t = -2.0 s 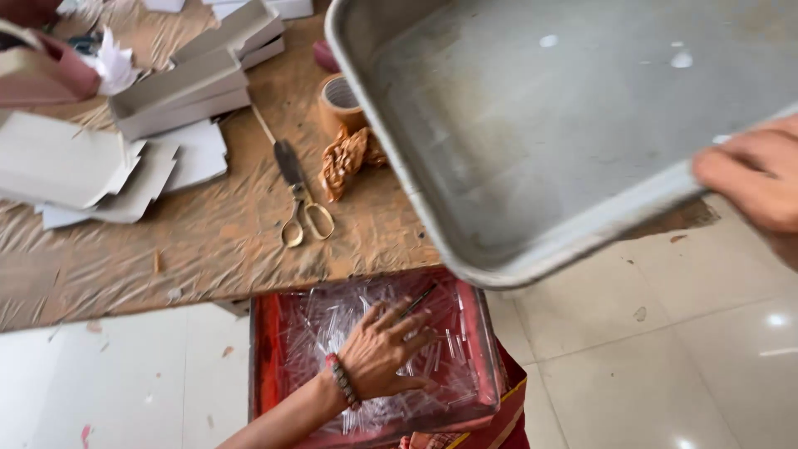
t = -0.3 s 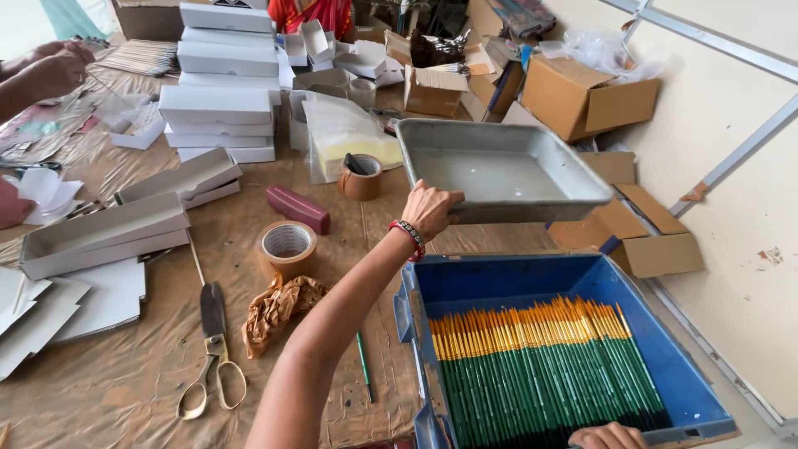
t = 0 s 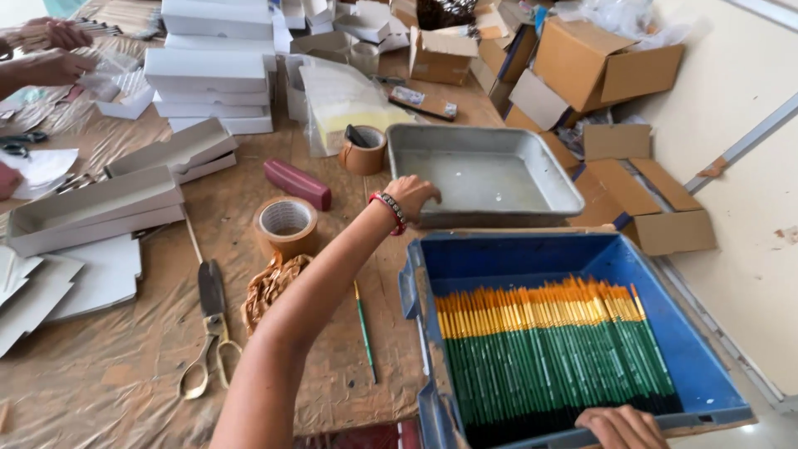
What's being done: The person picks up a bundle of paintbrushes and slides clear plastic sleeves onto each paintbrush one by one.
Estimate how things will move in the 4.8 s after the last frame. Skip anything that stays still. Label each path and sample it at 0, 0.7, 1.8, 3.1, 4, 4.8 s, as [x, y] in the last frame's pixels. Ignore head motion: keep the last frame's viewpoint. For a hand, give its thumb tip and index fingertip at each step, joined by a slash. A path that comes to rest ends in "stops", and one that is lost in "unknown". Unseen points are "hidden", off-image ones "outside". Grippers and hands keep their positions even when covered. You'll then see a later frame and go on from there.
grey plastic tray: [480, 175] [460, 173] stops
left hand: [419, 218]/[439, 199] outside outside outside outside outside
right hand: [590, 448]/[597, 444] outside outside outside outside [516, 310]/[564, 285]

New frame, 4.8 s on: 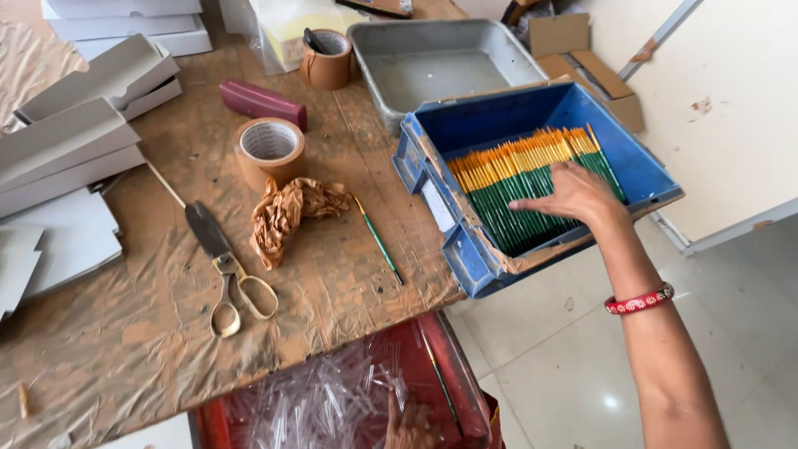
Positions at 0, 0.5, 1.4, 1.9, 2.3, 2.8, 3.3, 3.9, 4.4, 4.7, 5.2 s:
bundle of green paintbrushes: [555, 175] [543, 160] [555, 141] [328, 318] outside outside outside outside outside outside outside
right hand: [520, 192]/[557, 161] [509, 201]/[547, 173] [534, 189]/[551, 159] [315, 355]/[330, 362] outside outside outside outside outside outside outside

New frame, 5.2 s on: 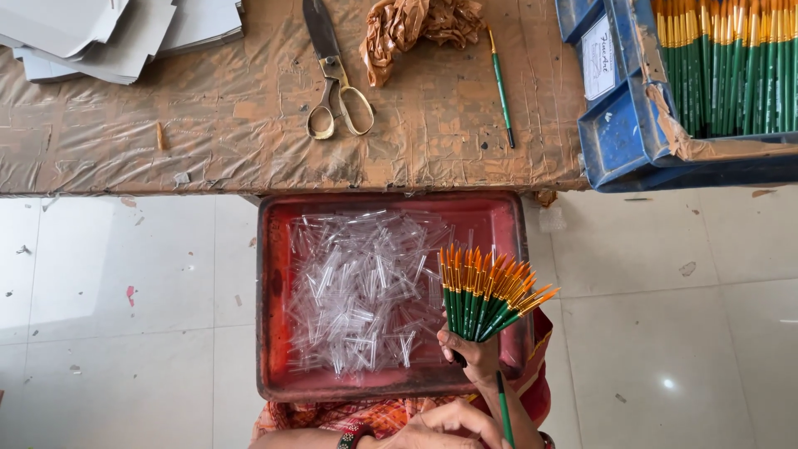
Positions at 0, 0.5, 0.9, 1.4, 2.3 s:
bundle of green paintbrushes: [484, 299] [493, 302] [509, 300] [501, 304] [481, 302]
left hand: outside [433, 276]/[437, 266] [455, 276]/[455, 268] [432, 434]/[442, 435] [466, 433]/[457, 431]
right hand: [441, 335]/[446, 315] [449, 333]/[455, 319] [458, 327]/[463, 315] [452, 331]/[456, 317] [442, 330]/[446, 318]

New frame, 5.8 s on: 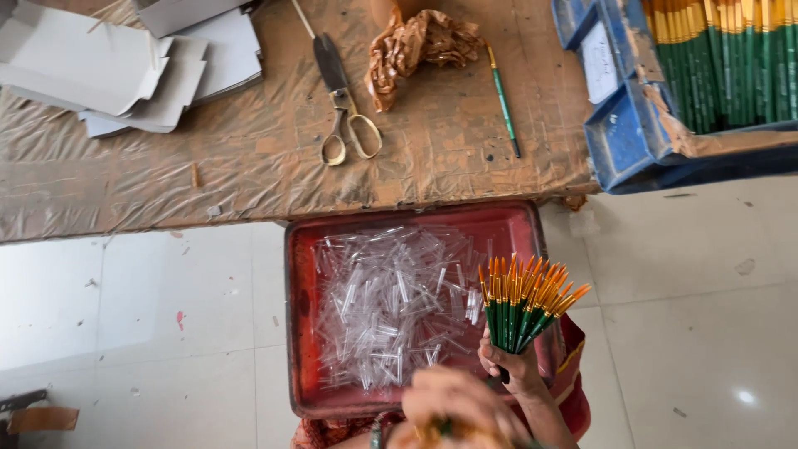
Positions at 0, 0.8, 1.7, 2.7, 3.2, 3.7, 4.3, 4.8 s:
bundle of green paintbrushes: [521, 306] [568, 328] [616, 336] [601, 349] [600, 329] [605, 350] [573, 330] [623, 340]
green paintbrush: hidden hidden [554, 336] [533, 345] [523, 320] stops
green paintbrush: hidden hidden hidden hidden [562, 307] [537, 329] [518, 290] [506, 316]
right hand: [485, 347]/[488, 331] [523, 345]/[528, 327] [557, 342]/[565, 337] [533, 348]/[543, 340] [551, 330]/[559, 326] [542, 355]/[570, 320] [544, 336]/[554, 340] [565, 339]/[570, 334]

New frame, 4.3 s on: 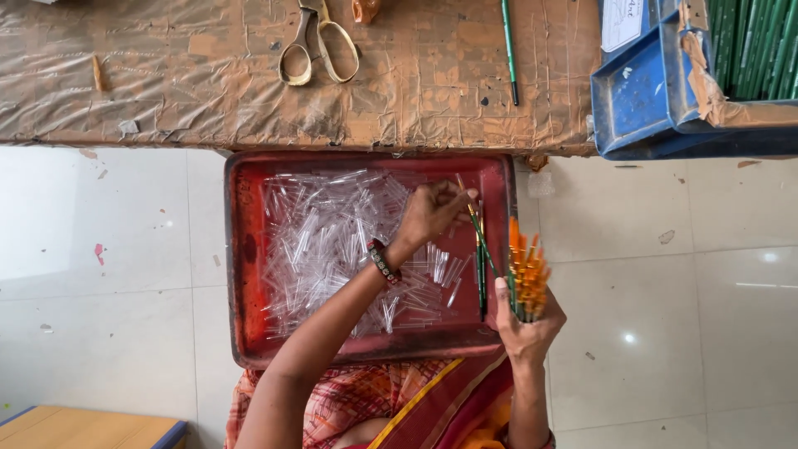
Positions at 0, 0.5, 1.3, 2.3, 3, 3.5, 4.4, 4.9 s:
bundle of green paintbrushes: [527, 281] [575, 295] [579, 286] [507, 264] [558, 305] [484, 278] [554, 288] [489, 253]
green paintbrush: [480, 234] [463, 260] hidden hidden hidden hidden hidden hidden
left hand: [477, 201]/[473, 211] [463, 210]/[477, 197] [457, 230]/[448, 234] [473, 226]/[470, 220] [467, 202]/[487, 200] [477, 236]/[474, 227] [468, 221]/[488, 223] [450, 216]/[434, 217]
right hand: [498, 284]/[506, 288] [519, 288]/[524, 284] [511, 295]/[516, 283] [494, 278]/[507, 281] [495, 305]/[514, 284] [488, 283]/[498, 284] [487, 300]/[491, 287] [484, 269]/[495, 279]

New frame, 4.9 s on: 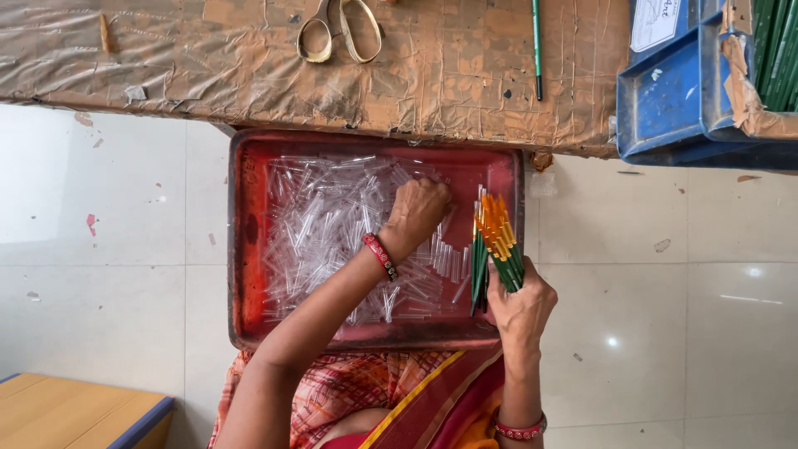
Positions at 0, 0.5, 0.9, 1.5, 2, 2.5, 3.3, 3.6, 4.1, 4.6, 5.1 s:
bundle of green paintbrushes: [501, 246] [559, 260] [572, 261] [562, 293] [522, 258] [569, 275] [503, 257] [525, 244] [557, 291] [503, 263] [549, 253]
left hand: [462, 205]/[446, 205] [454, 227]/[443, 221] [473, 219]/[464, 211] [486, 187]/[503, 190] [489, 209]/[480, 204] [486, 212]/[491, 207] [488, 217]/[480, 218] [459, 224]/[447, 219] [484, 203]/[499, 201] [486, 230]/[476, 234] [451, 256]/[446, 263]
right hand: [495, 262]/[506, 273] [508, 265]/[509, 269] [512, 267]/[516, 262] [498, 293]/[503, 291] [513, 267]/[525, 271] [504, 283]/[508, 274] [490, 269]/[494, 269] [503, 260]/[514, 276] [497, 294]/[501, 286] [491, 277]/[495, 273] [507, 262]/[504, 271]

